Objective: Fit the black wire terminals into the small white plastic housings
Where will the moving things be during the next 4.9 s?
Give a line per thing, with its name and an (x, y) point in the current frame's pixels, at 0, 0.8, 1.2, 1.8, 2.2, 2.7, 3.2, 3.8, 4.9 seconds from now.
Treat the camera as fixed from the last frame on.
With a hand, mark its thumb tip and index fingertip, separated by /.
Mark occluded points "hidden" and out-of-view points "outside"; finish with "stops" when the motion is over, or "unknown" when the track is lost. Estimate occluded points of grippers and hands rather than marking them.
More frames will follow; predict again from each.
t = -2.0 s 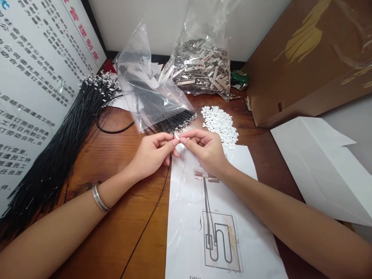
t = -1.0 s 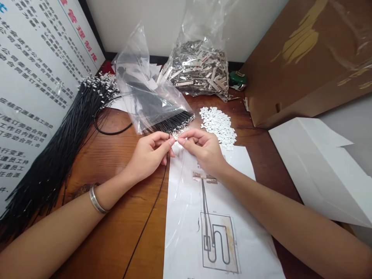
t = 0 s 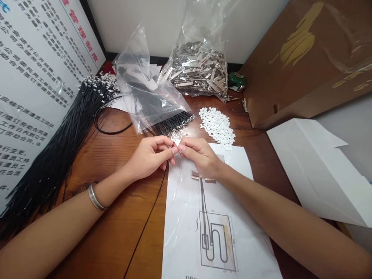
thin black wire with terminals: (149, 213) (146, 208) (147, 207) (145, 209) (145, 209) (145, 208) (144, 209) (144, 210) (142, 213)
left hand: (186, 152)/(176, 152) (182, 143)/(183, 152) (183, 142)/(179, 149) (185, 148)/(179, 155) (181, 148)/(178, 156) (178, 148)/(176, 155) stops
right hand: (177, 145)/(184, 158) (182, 135)/(190, 151) (183, 134)/(189, 150) (179, 140)/(186, 156) (178, 140)/(186, 155) (178, 140)/(185, 155) (176, 141)/(184, 156) stops

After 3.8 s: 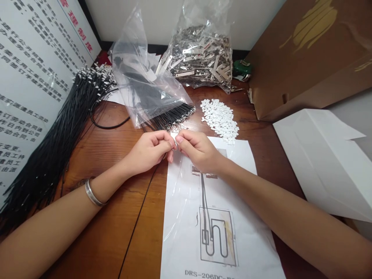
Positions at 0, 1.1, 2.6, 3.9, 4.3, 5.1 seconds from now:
thin black wire with terminals: (141, 208) (139, 211) (137, 210) (134, 211) (133, 211) (125, 212)
left hand: (174, 145)/(174, 149) (176, 145)/(173, 150) (176, 141)/(172, 148) (181, 139)/(173, 146) (182, 142)/(173, 149) (186, 143)/(172, 151)

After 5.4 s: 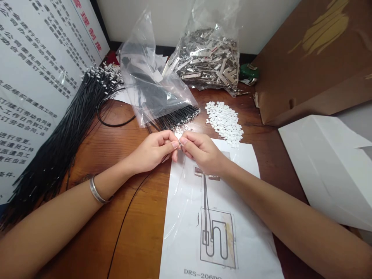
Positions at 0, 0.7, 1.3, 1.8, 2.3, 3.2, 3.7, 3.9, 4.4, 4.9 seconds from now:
thin black wire with terminals: (127, 208) (124, 208) (129, 206) (130, 204) (130, 204) (131, 203) (130, 203) (129, 204) (132, 203) (134, 202)
left hand: (191, 142)/(177, 150) (190, 144)/(177, 151) (182, 142)/(178, 150) (183, 144)/(181, 151) (183, 149)/(182, 158) (182, 150)/(182, 156) (182, 147)/(179, 156) (182, 148)/(180, 157) (180, 148)/(177, 154) (177, 144)/(176, 150)
right hand: (178, 138)/(188, 153) (177, 140)/(187, 154) (181, 135)/(185, 150) (184, 140)/(187, 151) (184, 148)/(187, 156) (185, 149)/(186, 157) (184, 144)/(187, 156) (183, 144)/(187, 158) (183, 145)/(184, 150) (184, 146)/(171, 138)

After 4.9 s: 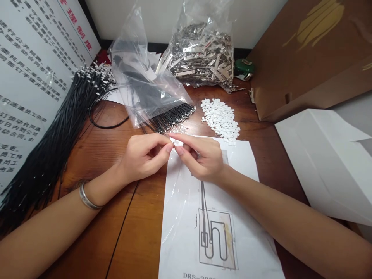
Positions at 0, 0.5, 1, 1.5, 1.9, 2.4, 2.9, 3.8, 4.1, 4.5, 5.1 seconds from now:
thin black wire with terminals: (127, 209) (127, 210) (127, 210) (127, 211) (148, 198) (153, 196) (134, 152) hidden hidden hidden hidden
small white plastic housing: (176, 143) (175, 145) (175, 144) (175, 144) (196, 119) (203, 113) (206, 115) hidden hidden hidden hidden
left hand: (171, 146)/(170, 152) (173, 147)/(171, 154) (173, 147)/(171, 153) (174, 147)/(173, 152) (177, 150)/(174, 154) (174, 152)/(178, 154) (165, 133)/(166, 151) (142, 115)/(133, 131) (148, 142)/(134, 148) (146, 139)/(137, 143) (147, 138)/(142, 143)
right hand: (178, 148)/(164, 140) (177, 149)/(161, 140) (177, 148)/(161, 137) (177, 147)/(162, 137) (195, 120)/(182, 117) (181, 131)/(170, 140) (188, 122)/(173, 130) (177, 134)/(170, 141) (176, 136)/(170, 142) stops

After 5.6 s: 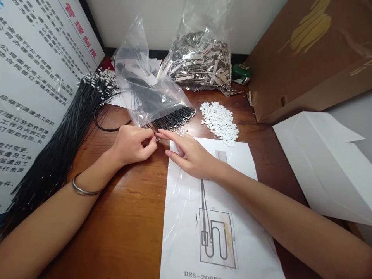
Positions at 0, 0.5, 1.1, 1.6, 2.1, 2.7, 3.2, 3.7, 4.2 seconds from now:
left hand: (153, 139)/(147, 146) (156, 144)/(149, 147) (159, 143)/(149, 144) (162, 143)/(155, 142) (160, 139)/(150, 142) (152, 135)/(158, 127) (155, 138)/(158, 132) (168, 151)/(167, 133) (167, 150)/(170, 133)
right hand: (168, 151)/(157, 132) (170, 152)/(151, 135) (170, 150)/(152, 133) (172, 150)/(155, 134) (167, 144)/(156, 133) (168, 146)/(154, 132) (168, 143)/(155, 127) (168, 144)/(155, 129) (166, 150)/(155, 141)

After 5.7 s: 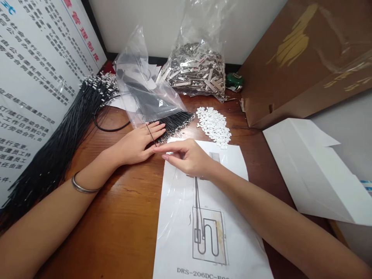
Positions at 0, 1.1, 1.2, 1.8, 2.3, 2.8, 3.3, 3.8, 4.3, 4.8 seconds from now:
thin black wire with terminals: (151, 136) (156, 156) (158, 156) (162, 157) (161, 152) (161, 153) (161, 153) (160, 152) (160, 151) (163, 151)
left hand: (159, 146)/(168, 132) (160, 146)/(166, 131) (160, 146)/(167, 131) (171, 136)/(170, 119) (179, 118)/(171, 106) (170, 108)/(164, 96) (171, 108)/(164, 97) (169, 107)/(162, 94) (170, 108)/(162, 95) (172, 107)/(161, 92)
right hand: (165, 156)/(152, 152) (162, 163)/(153, 164) (161, 163)/(151, 161) (161, 159)/(156, 159) (162, 158)/(155, 155) (166, 157)/(154, 155) (163, 157)/(154, 156) (163, 158)/(154, 156) (162, 157)/(153, 156) (164, 155)/(155, 153)

